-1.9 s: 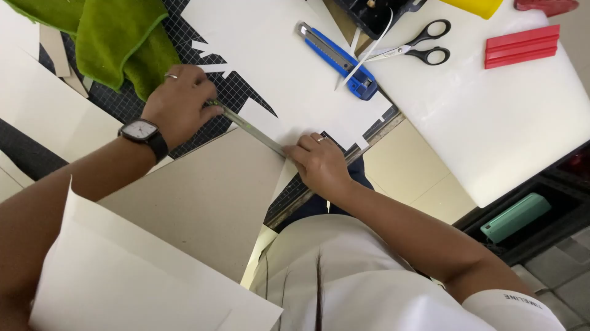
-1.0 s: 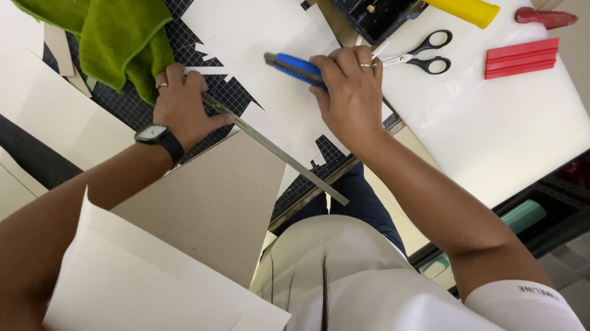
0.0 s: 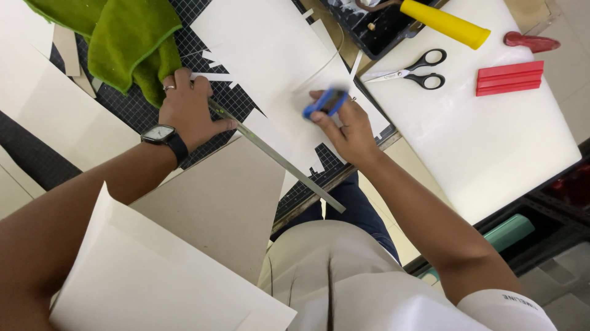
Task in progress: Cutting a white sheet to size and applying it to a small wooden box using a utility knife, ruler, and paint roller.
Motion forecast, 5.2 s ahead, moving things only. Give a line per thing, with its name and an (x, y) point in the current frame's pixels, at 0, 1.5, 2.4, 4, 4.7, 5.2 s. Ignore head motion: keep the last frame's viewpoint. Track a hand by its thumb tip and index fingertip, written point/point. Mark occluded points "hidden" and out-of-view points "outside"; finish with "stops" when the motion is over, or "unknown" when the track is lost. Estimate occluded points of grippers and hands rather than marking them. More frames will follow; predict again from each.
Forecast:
blue utility knife: (325, 104) (268, 139) (323, 188) (281, 153) (311, 181) (312, 179)
metal ruler: (277, 156) (255, 139) (272, 153) (321, 165) stops
box covered with white sheet: (194, 237) (194, 237) (194, 237) (198, 317) (189, 187) (194, 218)
left hand: (236, 125)/(206, 96) (238, 124)/(206, 95) (236, 123)/(205, 91) outside (272, 144)/(248, 127) (272, 172)/(271, 170)
right hand: (313, 113)/(312, 96) (286, 164)/(274, 140) (358, 217)/(322, 184) (263, 183)/(267, 162) (313, 201)/(302, 163) (319, 193)/(301, 174)

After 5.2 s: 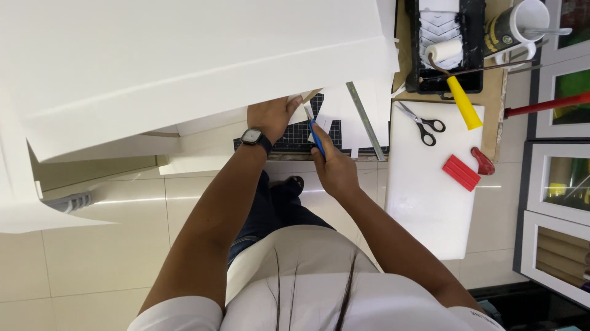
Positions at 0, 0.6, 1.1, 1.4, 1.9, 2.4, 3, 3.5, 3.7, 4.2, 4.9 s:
blue utility knife: (317, 138) (315, 138) (312, 137) (313, 140) (323, 168) (312, 156) (333, 154) (327, 153) (323, 151) (321, 152) (376, 105)
box covered with white sheet: (212, 78) (213, 85) (213, 85) (214, 83) (219, 74) (220, 76) (218, 75) (218, 73) (218, 73) (220, 69) (216, 61)
left hand: (302, 103)/(290, 110) (299, 99)/(292, 111) (300, 97)/(288, 110) (301, 101)/(289, 108) (291, 104)/(295, 106) (291, 121)/(290, 120) (286, 112)/(287, 116) (288, 127)/(292, 121) (291, 126)/(290, 122) (291, 126)/(287, 123) (277, 150)/(267, 93)
right hand: (315, 151)/(315, 126) (314, 149)/(313, 123) (311, 149)/(311, 123) (315, 153)/(312, 128) (326, 172)/(318, 157) (314, 160)/(306, 141) (339, 157)/(335, 138) (326, 162)/(326, 140) (326, 159)/(322, 140) (326, 162)/(319, 146) (360, 110)/(369, 99)

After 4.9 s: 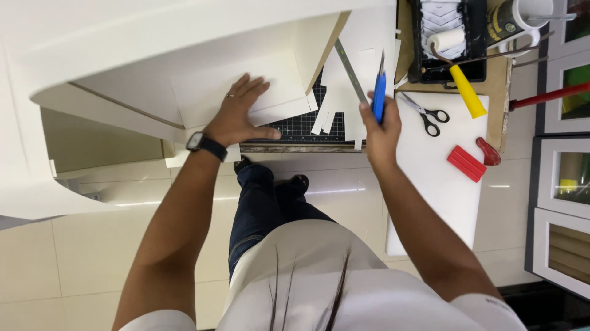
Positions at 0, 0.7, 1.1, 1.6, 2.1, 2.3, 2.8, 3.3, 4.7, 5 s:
blue utility knife: (379, 96) (342, 113) (317, 125) (306, 133) hidden hidden hidden hidden (356, 134) (350, 131)
box covered with white sheet: (221, 55) (234, 48) (235, 67) (207, 68) (219, 63) (219, 65) (220, 65) (223, 64) (237, 38) (197, 29)
left hand: (281, 142)/(271, 86) (318, 116)/(308, 106) (260, 142)/(206, 109) (262, 111)/(150, 104) (263, 99)/(149, 81) (262, 99)/(149, 81) (264, 100)/(150, 81) (265, 100)/(150, 86) (352, 116)/(339, 64) (360, 95)/(368, 78)
right hand: (363, 101)/(372, 90) (351, 63)/(355, 50) (305, 117)/(303, 109) (307, 145)/(300, 113) (286, 146)/(268, 129) (284, 144)/(266, 127) (282, 143)/(264, 125) (290, 149)/(269, 130) (349, 119)/(359, 117) (325, 92)/(342, 83)

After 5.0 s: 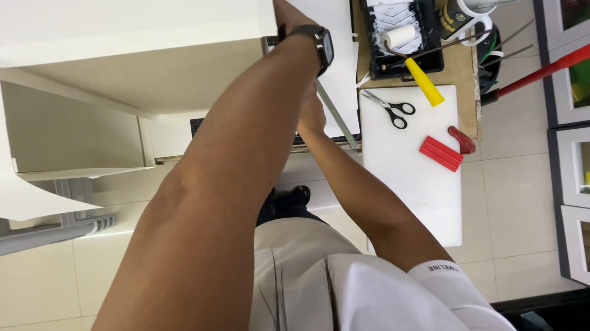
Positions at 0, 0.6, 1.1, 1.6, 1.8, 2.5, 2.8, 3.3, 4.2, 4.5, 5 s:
blue utility knife: (318, 130) (306, 127) (295, 123) (294, 122) (294, 121) (324, 100) (310, 68) (274, 117) (258, 140) stops
box covered with white sheet: (161, 51) (141, 45) (142, 51) (142, 55) (139, 55) (154, 58) (159, 59) (214, 60) (202, 59) stops
left hand: (313, 93)/(322, 78) (294, 101)/outside unknown
right hand: (291, 96)/(307, 87) (281, 97)/(300, 77) (289, 126)/(292, 107) (289, 129)/(287, 108) (289, 130)/(287, 108) (300, 117)/(316, 98) (286, 24)/(280, 25) (239, 116)/(255, 98) (254, 154)/(241, 134) stops

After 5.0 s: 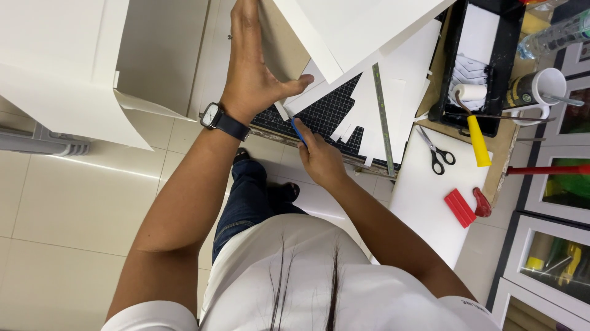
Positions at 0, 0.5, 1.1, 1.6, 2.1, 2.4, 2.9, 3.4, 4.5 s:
blue utility knife: (299, 131) (296, 123) (359, 159) (407, 104) stops
box covered with white sheet: (323, 41) (326, 48) (326, 50) (325, 69) (363, 247) outside (404, 281) (412, 267) (418, 270)
thin brown paintbrush: (502, 117) (502, 117) (502, 117) (502, 117) (502, 117) (502, 117) (502, 117) (502, 117) (523, 115)
left hand: (318, 77)/outside (319, 78)/outside (313, 74)/outside (339, 85)/(258, 15) (339, 306)/(288, 279) outside outside/(360, 328) (391, 284)/(419, 263) (401, 280)/(434, 263)
right hand: (301, 145)/(298, 121) (305, 151)/(299, 126) (354, 176)/(373, 133) (351, 134)/(374, 101) (397, 256)/(419, 237) outside/(360, 310) (404, 265)/(409, 257) (480, 183)/(482, 177) (501, 95)/(493, 102)

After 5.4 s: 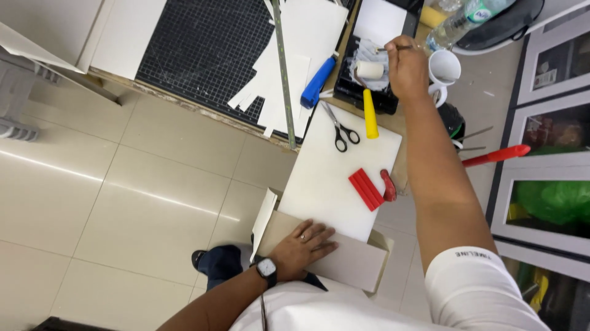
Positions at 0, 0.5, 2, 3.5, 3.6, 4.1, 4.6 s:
box covered with white sheet: (323, 250) (318, 253) (310, 253) (302, 250) (304, 253) (304, 254) (316, 249)
thin brown paintbrush: (402, 48) (400, 89) (262, 255) (214, 209) (208, 213) (207, 217) (196, 243)
left hand: (306, 268)/(337, 244) (268, 238)/(263, 213) (254, 229)/(262, 225) (262, 225)/(267, 225) (263, 228)/(268, 228) (263, 226)/(269, 226) (259, 223)/(267, 219)
right hand: (391, 42)/(390, 50) (397, 79)/(393, 85) (267, 226)/(271, 236) (229, 212)/(244, 210) (226, 218)/(240, 214) (225, 222)/(237, 217) (216, 246)/(224, 238)

